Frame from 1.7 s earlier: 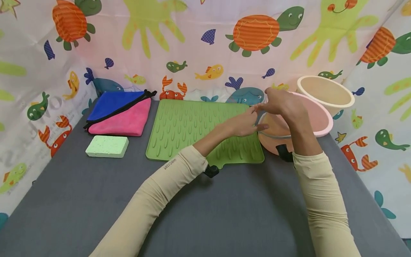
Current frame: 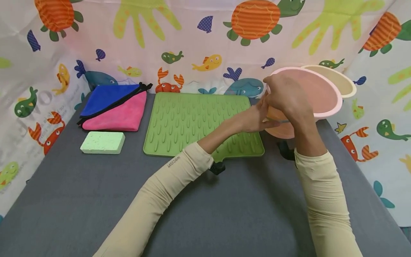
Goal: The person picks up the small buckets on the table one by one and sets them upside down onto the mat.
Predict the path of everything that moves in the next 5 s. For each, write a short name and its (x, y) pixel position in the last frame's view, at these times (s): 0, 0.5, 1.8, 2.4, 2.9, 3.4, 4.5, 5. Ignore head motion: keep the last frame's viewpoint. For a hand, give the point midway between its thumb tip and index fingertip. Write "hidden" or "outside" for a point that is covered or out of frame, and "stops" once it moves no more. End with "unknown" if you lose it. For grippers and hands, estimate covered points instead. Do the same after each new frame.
pink plastic bucket: (301, 101) (295, 96) (252, 63) (217, 47) (215, 58) (218, 83) (221, 96) (220, 93)
left hand: (276, 105) (272, 101) (233, 69) (203, 53) (195, 58) (201, 82) (199, 99) (195, 93)
right hand: (268, 90) (262, 81) (232, 56) (257, 32) (240, 60) (240, 84) (241, 99) (244, 103)

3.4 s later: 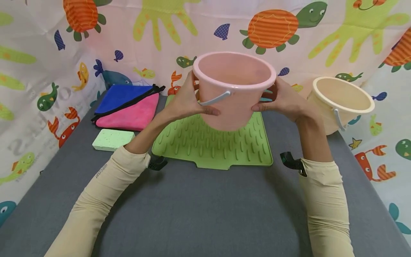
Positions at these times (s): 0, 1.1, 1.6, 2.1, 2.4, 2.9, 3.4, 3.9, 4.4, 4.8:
pink plastic bucket: (232, 90) (234, 103) (233, 100) (232, 95) (233, 89) (229, 93) (227, 96) (227, 104) (218, 107) (205, 112)
left hand: (215, 87) (212, 104) (208, 98) (210, 98) (212, 101) (210, 92) (209, 89) (209, 97) (207, 97) (197, 103)
right hand: (254, 91) (254, 107) (257, 111) (258, 104) (261, 96) (257, 98) (250, 105) (251, 98) (240, 107) (227, 111)

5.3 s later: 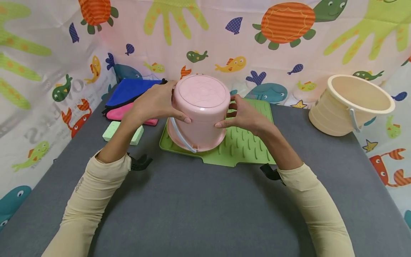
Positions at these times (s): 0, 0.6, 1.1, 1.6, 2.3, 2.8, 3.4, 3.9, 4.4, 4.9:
pink plastic bucket: (199, 114) (192, 118) stops
left hand: (189, 103) (181, 104) (183, 102) (185, 104) (186, 111) stops
right hand: (221, 112) (215, 114) (212, 110) (213, 110) (220, 114) (256, 107) (317, 91) (340, 88) (335, 96) (331, 99)

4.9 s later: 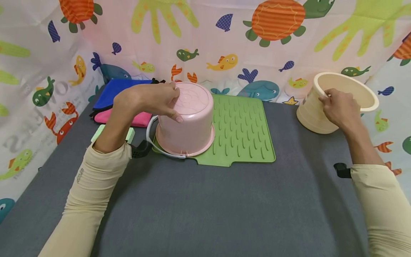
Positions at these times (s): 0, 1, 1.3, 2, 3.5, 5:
cream plastic bucket: (336, 102) (326, 112) (325, 114) (323, 122) (319, 109) (295, 96)
left hand: (181, 114) (181, 112) (180, 114) (181, 113) (179, 115) (241, 97)
right hand: (322, 96) (305, 106) (305, 116) (300, 125) (305, 118) (284, 104)

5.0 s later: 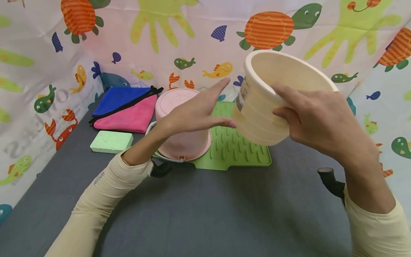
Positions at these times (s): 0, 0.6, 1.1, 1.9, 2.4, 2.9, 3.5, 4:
cream plastic bucket: (281, 97) (271, 87) (268, 78) (279, 72) (278, 77) (275, 86) (265, 104) (250, 124)
left hand: (235, 101) (243, 99) (237, 89) (239, 95) (243, 93) (244, 101) (249, 88) (242, 108)
right hand: (274, 107) (269, 100) (301, 103) (299, 104) (306, 103) (308, 94) (287, 105) (270, 124)

